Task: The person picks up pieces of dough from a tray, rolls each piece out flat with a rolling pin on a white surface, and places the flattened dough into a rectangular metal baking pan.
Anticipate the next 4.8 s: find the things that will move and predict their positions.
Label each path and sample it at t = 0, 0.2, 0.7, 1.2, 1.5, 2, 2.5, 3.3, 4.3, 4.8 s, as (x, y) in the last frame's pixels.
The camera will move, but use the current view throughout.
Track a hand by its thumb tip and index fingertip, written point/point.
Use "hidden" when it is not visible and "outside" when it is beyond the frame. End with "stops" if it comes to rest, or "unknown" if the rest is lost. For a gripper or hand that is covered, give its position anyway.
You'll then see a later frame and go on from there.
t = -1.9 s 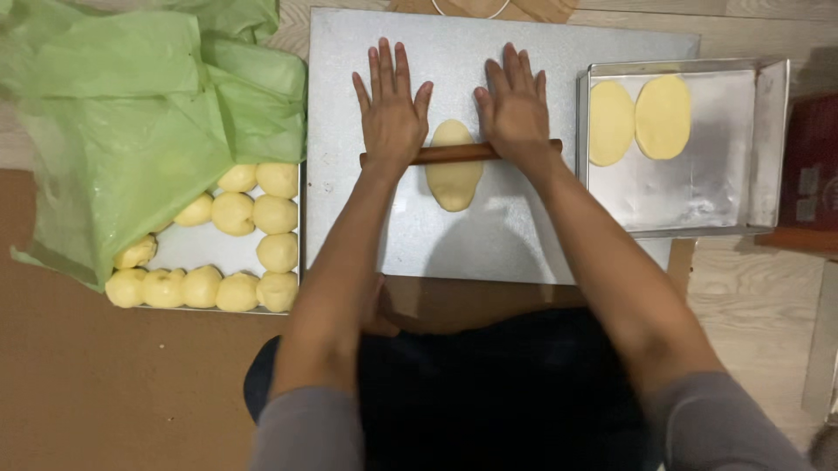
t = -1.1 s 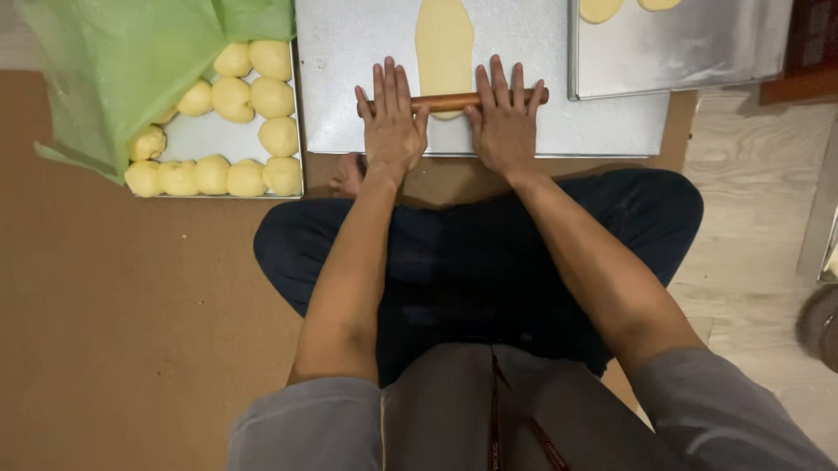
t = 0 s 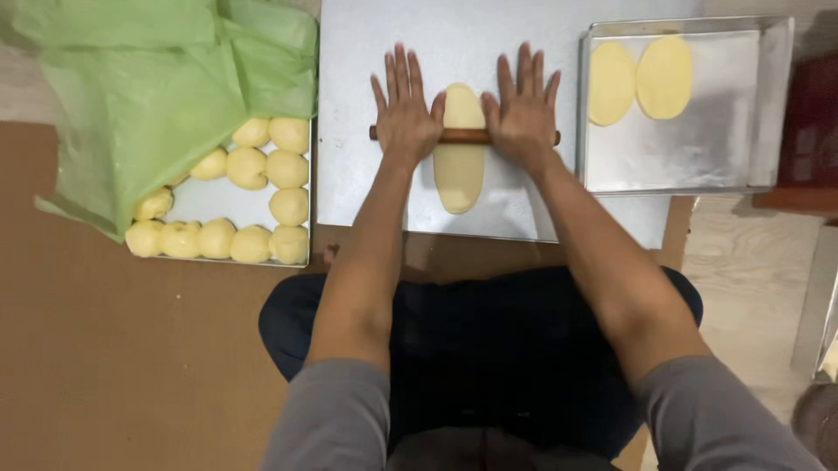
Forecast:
wooden rolling pin: (463, 136) (462, 148) (461, 209) (458, 228) (458, 234) (461, 99) (463, 51) (653, 201) (729, 315) outside
rectangular metal baking pan: (683, 107) (683, 107) (683, 107) (683, 107) (683, 107) (683, 107) (683, 107) (683, 107) (691, 94) (611, 159)
left hand: (442, 93)/(410, 55) (438, 120)/(413, 79) (441, 216)/(413, 175) (433, 253)/(410, 210) (430, 249)/(415, 214) (431, 72)/(410, 30) outside (481, 18)/outside (573, 142)/(560, 124) (473, 145)/(459, 146)
right hand: (486, 97)/(503, 55) (479, 120)/(494, 79) (473, 215)/(486, 177) (483, 237)/(482, 202) (479, 229)/(482, 213) (488, 59)/(496, 23) outside (673, 259)/(685, 239) (705, 362)/(731, 359) outside/(837, 377)

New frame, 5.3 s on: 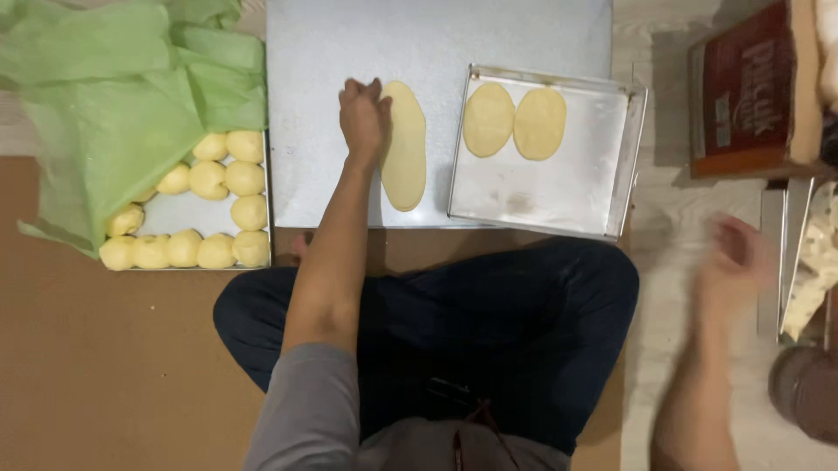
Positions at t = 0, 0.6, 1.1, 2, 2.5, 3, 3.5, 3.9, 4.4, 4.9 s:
piece of yellow dough: (403, 145) (408, 161) (397, 189) (664, 112) (643, 128) (617, 127) (607, 125) (607, 120) (608, 128) (589, 100)
left hand: (384, 98)/(381, 90) (388, 107)/(390, 104) (389, 167)/(389, 157) (648, 69)/(657, 87) (627, 93)/(634, 110) (609, 84)/(613, 103) (598, 98)/(603, 93) (593, 92)/(593, 95) (591, 136)/(610, 104) (578, 180)/(595, 143)
right hand: (724, 242)/(739, 225) (415, 112)/(411, 98) (413, 176)/(407, 166) (720, 103)/(690, 91) (686, 116)/(659, 107) (643, 116)/(638, 101) (633, 101)/(634, 94) (633, 100)/(631, 100) (621, 138)/(610, 97) (615, 174)/(612, 136)

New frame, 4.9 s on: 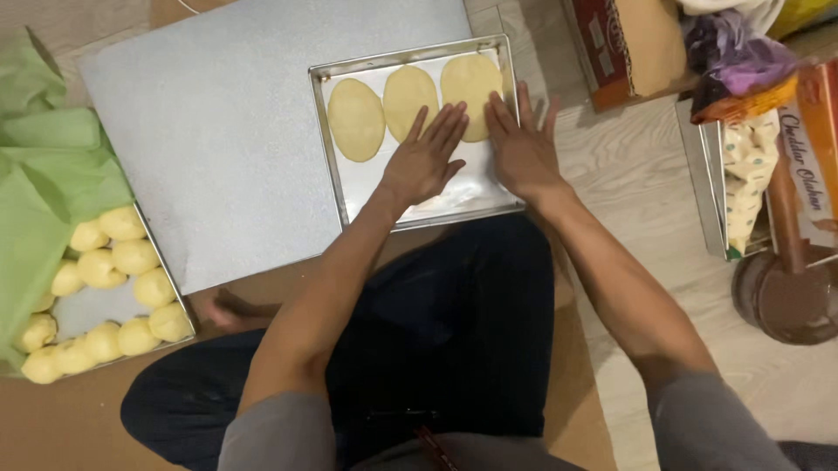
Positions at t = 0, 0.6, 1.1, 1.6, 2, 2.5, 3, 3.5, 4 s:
rectangular metal baking pan: (418, 135) (418, 135) (423, 135) (411, 76) (326, 144) (362, 110) (403, 93) stops
piece of yellow dough: (153, 287) (153, 287) (153, 287) (153, 287) (164, 280) (154, 282) (114, 257) (246, 202) (246, 202)
left hand: (467, 164)/(470, 120) (449, 148)/(431, 106) (431, 136)/(407, 95) (62, 358)/(47, 347) (170, 275)/(153, 273) (171, 277)/(149, 278) (140, 261)/(108, 241) (268, 189)/(263, 183) (255, 196)/(239, 183)
right hand: (501, 147)/(488, 107) (492, 130)/(491, 87) (505, 125)/(514, 85) (513, 65)/(517, 70) (372, 201)/(365, 176) (399, 185)/(388, 157) (434, 162)/(423, 142) (338, 177)/(337, 178) (302, 157)/(305, 134)

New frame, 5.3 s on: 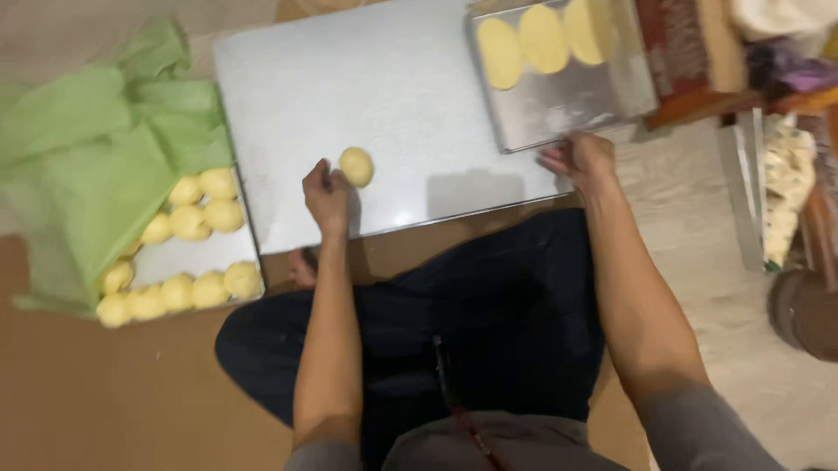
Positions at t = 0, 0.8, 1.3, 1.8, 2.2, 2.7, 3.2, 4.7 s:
wooden rolling pin: (812, 222) (812, 222) (812, 217) (795, 257) (361, 168) (362, 143) (357, 130) (351, 96)
piece of yellow dough: (355, 166) (366, 162) (362, 162) (358, 156) (370, 162) (370, 162) (369, 146) (365, 152)
left hand: (333, 173)/(323, 164) (370, 183)/(349, 159) (403, 184)/(376, 154) (381, 172)/(355, 142) (332, 193)/(315, 162) (322, 140)/(303, 112) (370, 174)/(351, 137) (327, 108)/(311, 98)
right hand: (563, 135)/(562, 140) (499, 164)/(499, 157) (806, 241)/(835, 230) (771, 252)/(763, 262) (385, 165)/(376, 149) (374, 121)/(367, 99) (368, 103)/(366, 75) (376, 96)/(375, 75)

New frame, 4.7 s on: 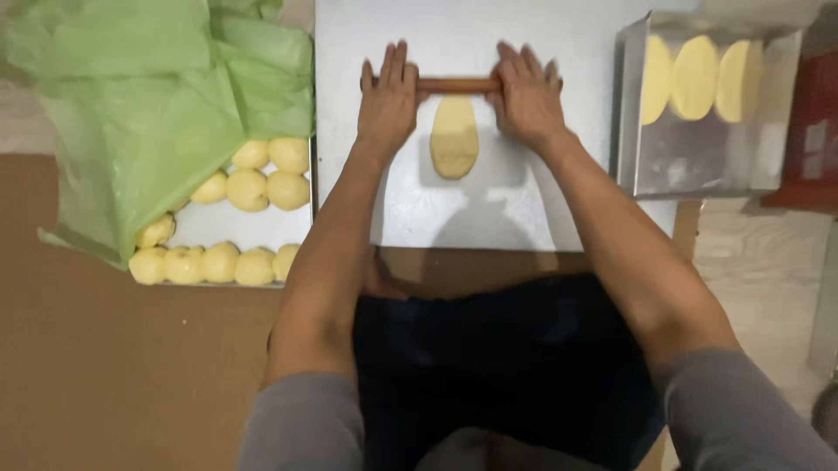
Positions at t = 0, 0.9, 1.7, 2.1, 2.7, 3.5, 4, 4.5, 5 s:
wooden rolling pin: (461, 85) (464, 209) (459, 254) (464, 159) (460, 213) (455, 251) (455, 261) (456, 265) (462, 220)
left hand: (428, 91)/(411, 74) (429, 178)/(411, 138) (406, 219)/(404, 203) (440, 111)/(412, 72) (429, 183)/(406, 145) (427, 229)/(400, 188) (424, 243)/(399, 200) (424, 254)/(399, 210) (433, 192)/(410, 168)
right hand: (492, 93)/(496, 68) (471, 194)/(483, 158) (475, 237)/(474, 216) (486, 119)/(501, 82) (465, 189)/(482, 151) (459, 233)/(471, 193) (463, 245)/(471, 205) (470, 249)/(472, 210) (483, 201)/(484, 182)

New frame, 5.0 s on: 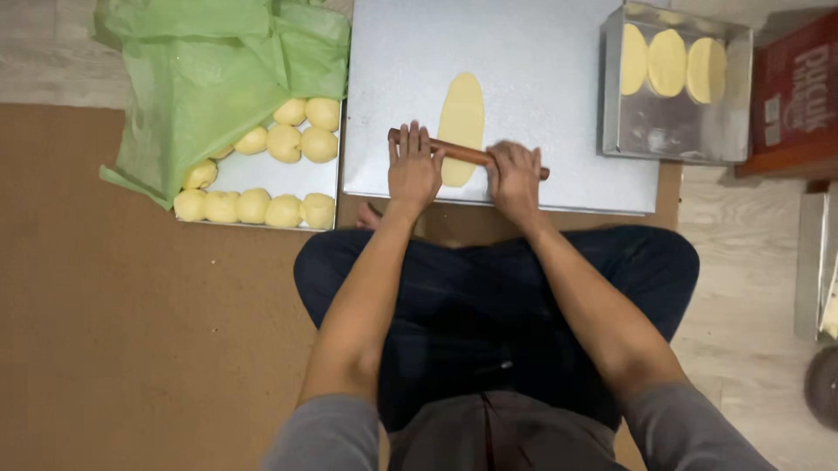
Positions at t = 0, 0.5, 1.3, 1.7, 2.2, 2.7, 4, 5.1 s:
wooden rolling pin: (467, 154) (463, 128) (458, 175) (458, 183) (457, 188) (458, 190) (471, 142) (484, 63)
left hand: (444, 148)/(425, 133) (432, 76)/(407, 50) (424, 164)/(405, 140) (423, 176)/(404, 151) (423, 184)/(402, 155) (420, 193)/(399, 161) (443, 145)/(422, 116) (439, 53)/(439, 37)
right hand: (487, 167)/(487, 150) (486, 107)/(498, 73) (472, 195)/(480, 161) (473, 210)/(479, 172) (474, 217)/(478, 179) (483, 214)/(479, 183) (496, 146)/(499, 133) (498, 72)/(496, 50)

